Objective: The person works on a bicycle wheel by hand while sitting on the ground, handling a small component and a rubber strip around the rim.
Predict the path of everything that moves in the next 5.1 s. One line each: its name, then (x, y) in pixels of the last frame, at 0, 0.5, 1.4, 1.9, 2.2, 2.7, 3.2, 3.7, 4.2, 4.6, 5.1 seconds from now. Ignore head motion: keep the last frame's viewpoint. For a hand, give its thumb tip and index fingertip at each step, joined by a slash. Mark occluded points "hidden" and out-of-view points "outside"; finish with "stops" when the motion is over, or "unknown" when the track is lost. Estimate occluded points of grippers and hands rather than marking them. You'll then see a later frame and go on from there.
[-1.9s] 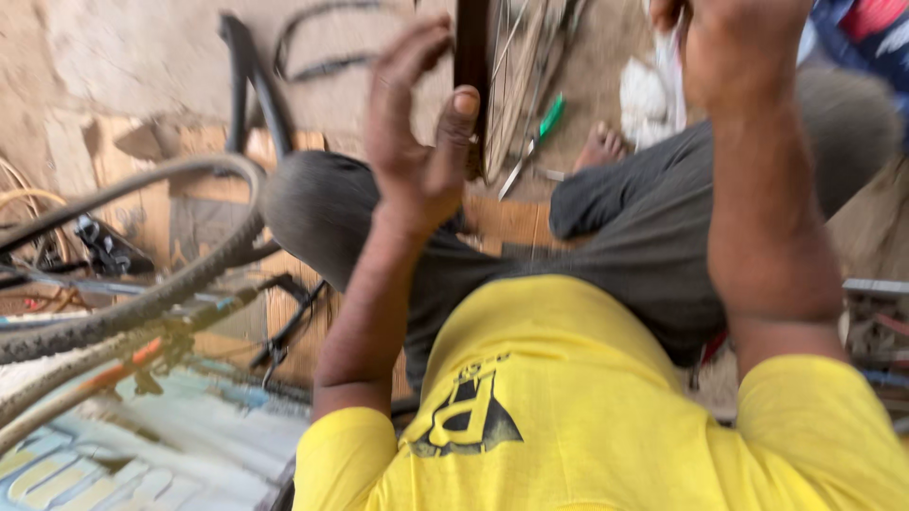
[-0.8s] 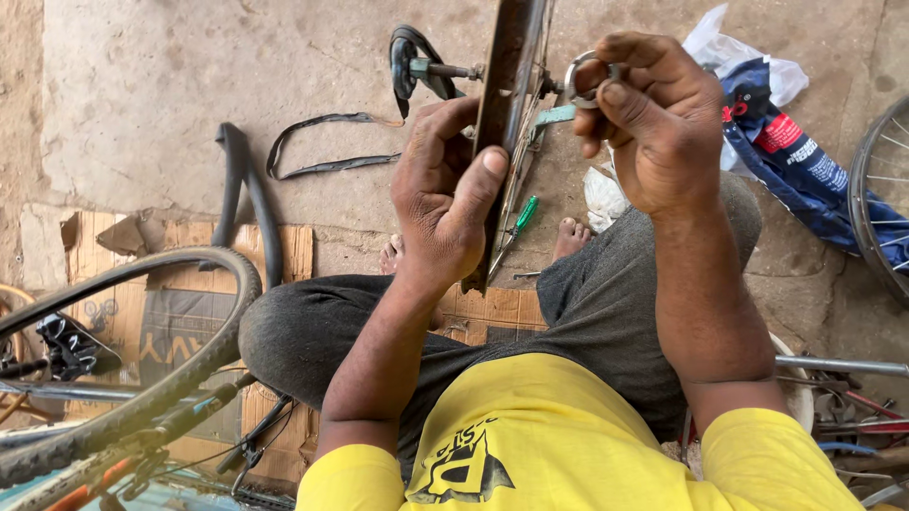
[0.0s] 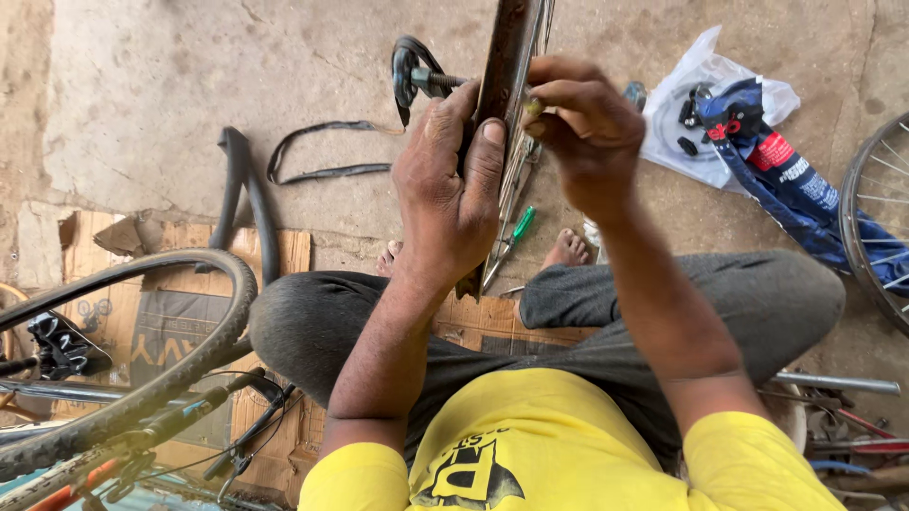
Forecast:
round metal spoke wrench: (533, 108) (530, 125) (521, 142) (528, 110) (533, 91) (540, 59) (526, 74) (512, 88) (510, 101) hidden hidden
left hand: (492, 125)/(483, 92) (495, 132)/(482, 86) (492, 105)/(493, 62) (487, 91)/(480, 47) (488, 99)/(476, 49) (498, 104)/(492, 61) (491, 122)/(477, 51) (491, 91)/(489, 48) (483, 82)/(493, 47) (490, 87)/(496, 44) (490, 79)/(492, 34)
right hand: (532, 120)/(539, 105) (525, 131)/(513, 98) (516, 133)/(512, 108) (518, 57)/(500, 67) (492, 95)/(484, 79) (544, 78)/(532, 50) (513, 83)/(514, 51) (494, 95)/(497, 74) (506, 110)/(498, 79) (513, 135)/(508, 98) (531, 48)/(484, 58)

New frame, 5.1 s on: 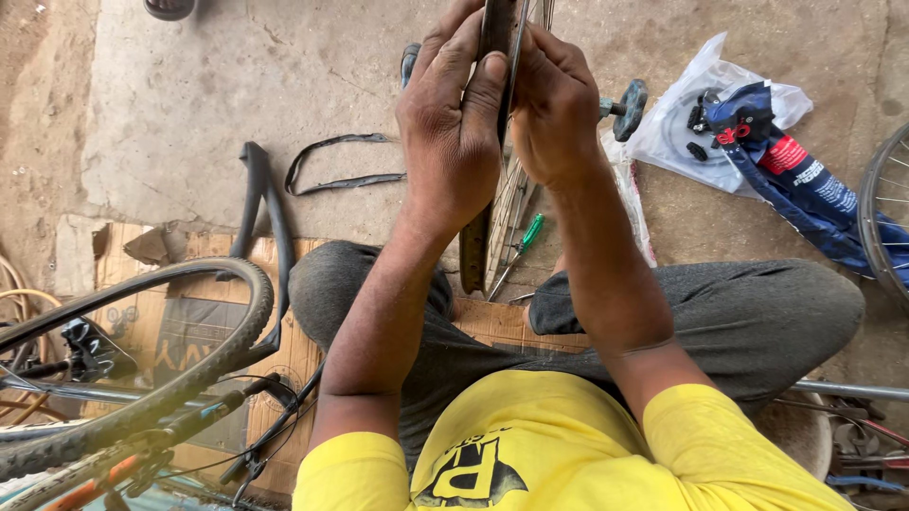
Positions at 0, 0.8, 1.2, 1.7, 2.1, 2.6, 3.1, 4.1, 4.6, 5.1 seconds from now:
spoked bicycle wheel with rusty rim: (500, 94) (491, 92) (491, 95) (492, 78) (486, 79) (496, 99) (491, 96) (494, 107) (484, 107) (461, 107)
round metal spoke wrench: hidden hidden hidden hidden (503, 119) (524, 162) (515, 116) (506, 94) (503, 97) (478, 110)
left hand: (489, 63)/(491, 23) (482, 69)/(482, 19) (463, 71)/(481, 39) (480, 94)/(464, 46) (476, 92)/(464, 45) (485, 136)/(492, 125) (526, 145)/(488, 72) (517, 155)/(500, 101) (479, 139)/(477, 99) (490, 129)/(451, 63)
right hand: (529, 38)/(486, 49) (484, 70)/(504, 77) (493, 83)/(506, 60) (513, 53)/(475, 67) (510, 60)/(481, 79) (549, 164)/(543, 145) (520, 121)/(523, 108) (501, 107)/(513, 99) (500, 108)/(512, 101) (479, 117)/(479, 92)

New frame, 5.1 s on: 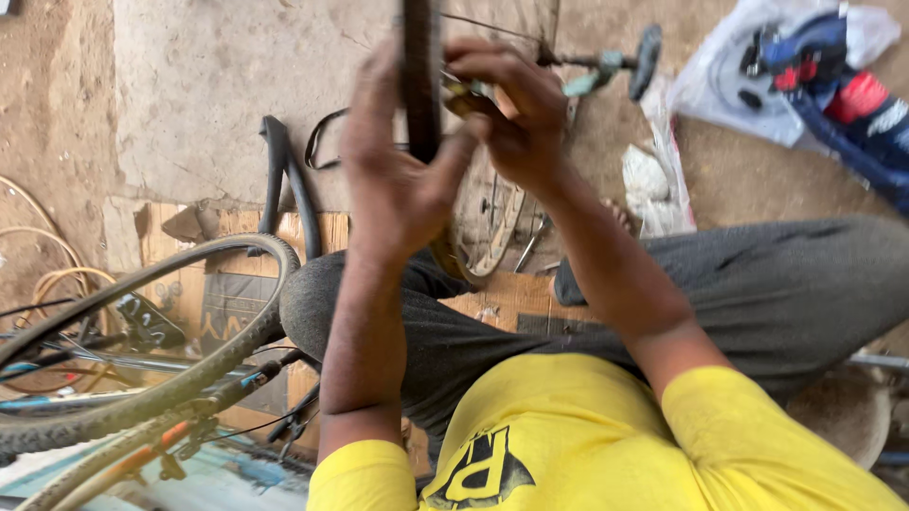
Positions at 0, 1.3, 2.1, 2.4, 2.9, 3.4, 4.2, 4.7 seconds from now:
spoked bicycle wheel with rusty rim: (433, 92) (468, 73) (470, 84) (463, 85) (461, 91) (466, 94) (494, 83) (491, 86)
round metal spoke wrench: (457, 91) hidden (499, 93) (483, 98) (465, 69) (503, 49) (598, 28) (600, 28)
left hand: (469, 114)/(415, 42) (525, 135)/(437, 27) (525, 127)/(436, 31) (517, 133)/(437, 25) (513, 122)/(439, 9) (506, 133)/(438, 43) (505, 119)/(462, 55) (507, 159)/(461, 74)
right hand: (459, 99)/(457, 70) (489, 120)/(471, 69) (493, 117)/(490, 68) (479, 110)/(466, 68) (475, 78)/(448, 56) (514, 61)/(506, 56) (624, 24)/(612, 22) (624, 28)/(612, 25)

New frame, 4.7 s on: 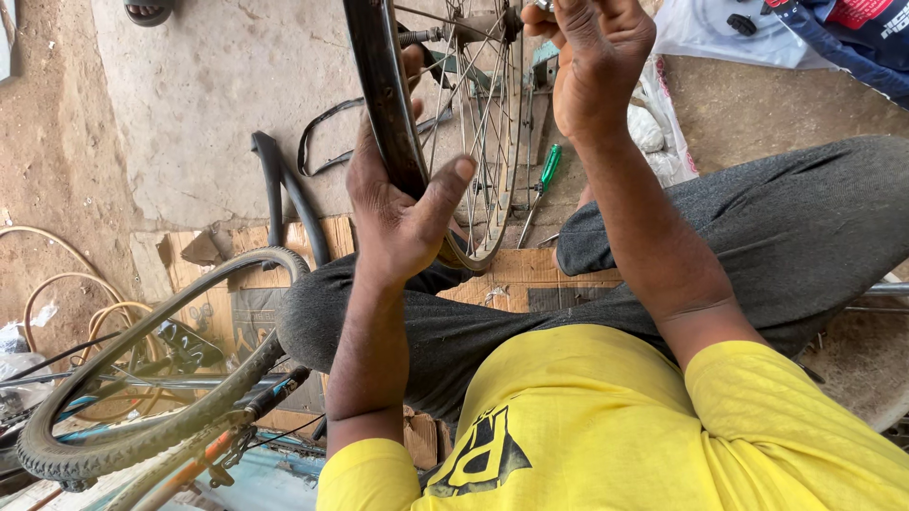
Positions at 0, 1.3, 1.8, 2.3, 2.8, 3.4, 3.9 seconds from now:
spoked bicycle wheel with rusty rim: (433, 88) (416, 72) (415, 119) (409, 131) (413, 86) (399, 82) (409, 79)
round metal spoke wrench: (545, 4) hidden hidden hidden hidden (451, 38) (461, 45)
left hand: (463, 159)/(403, 80) (463, 129)/(361, 54) (487, 174)/(349, 83) (481, 188)/(358, 84) (478, 179)/(371, 71) (463, 136)/(379, 52) (456, 124)/(388, 52)
right hand: (569, 0)/outside (453, 48)/(452, 48) (450, 71)/(443, 54) (465, 80)/(469, 42) (456, 162)/(445, 101) (462, 63)/(471, 48) (462, 57)/(471, 48)

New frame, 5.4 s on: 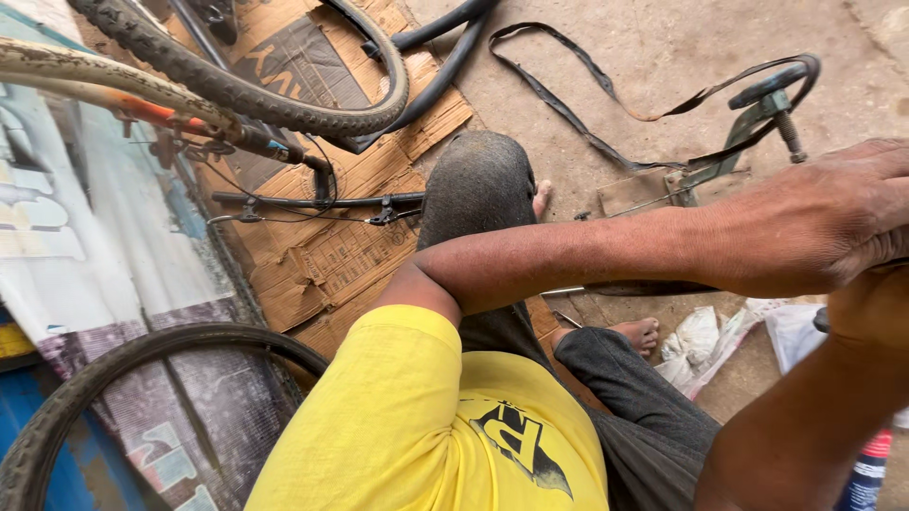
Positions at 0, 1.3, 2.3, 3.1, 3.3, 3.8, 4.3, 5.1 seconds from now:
spoked bicycle wheel with rusty rim: (888, 255) outside outside outside outside outside (889, 219) (896, 237)
round metal spoke wrench: hidden hidden hidden (878, 267) (827, 257) (864, 258) hidden hidden
left hand: outside (889, 252)/outside (892, 242)/outside (907, 237)/outside outside outside (882, 207)/(852, 217) (861, 249)/outside
right hand: outside (890, 277)/outside (855, 230)/(869, 228) (873, 280)/(890, 220) (810, 254)/(843, 211) (846, 214)/(859, 242) outside outside

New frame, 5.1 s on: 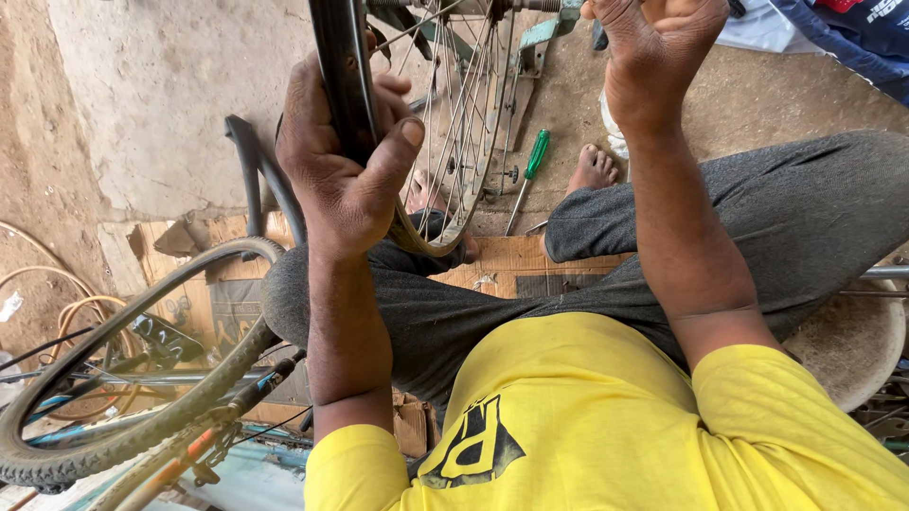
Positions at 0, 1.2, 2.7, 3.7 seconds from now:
spoked bicycle wheel with rusty rim: (415, 85) (416, 83) (393, 74) (410, 45)
round metal spoke wrench: hidden outside (411, 142) hidden
left hand: (412, 120)/(368, 49) (419, 133)/(396, 55) (378, 99)/(357, 47) (380, 104)/(363, 43)
right hand: outside/(618, 17) (564, 23)/(589, 17) (393, 143)/(366, 64) (411, 89)/(380, 73)

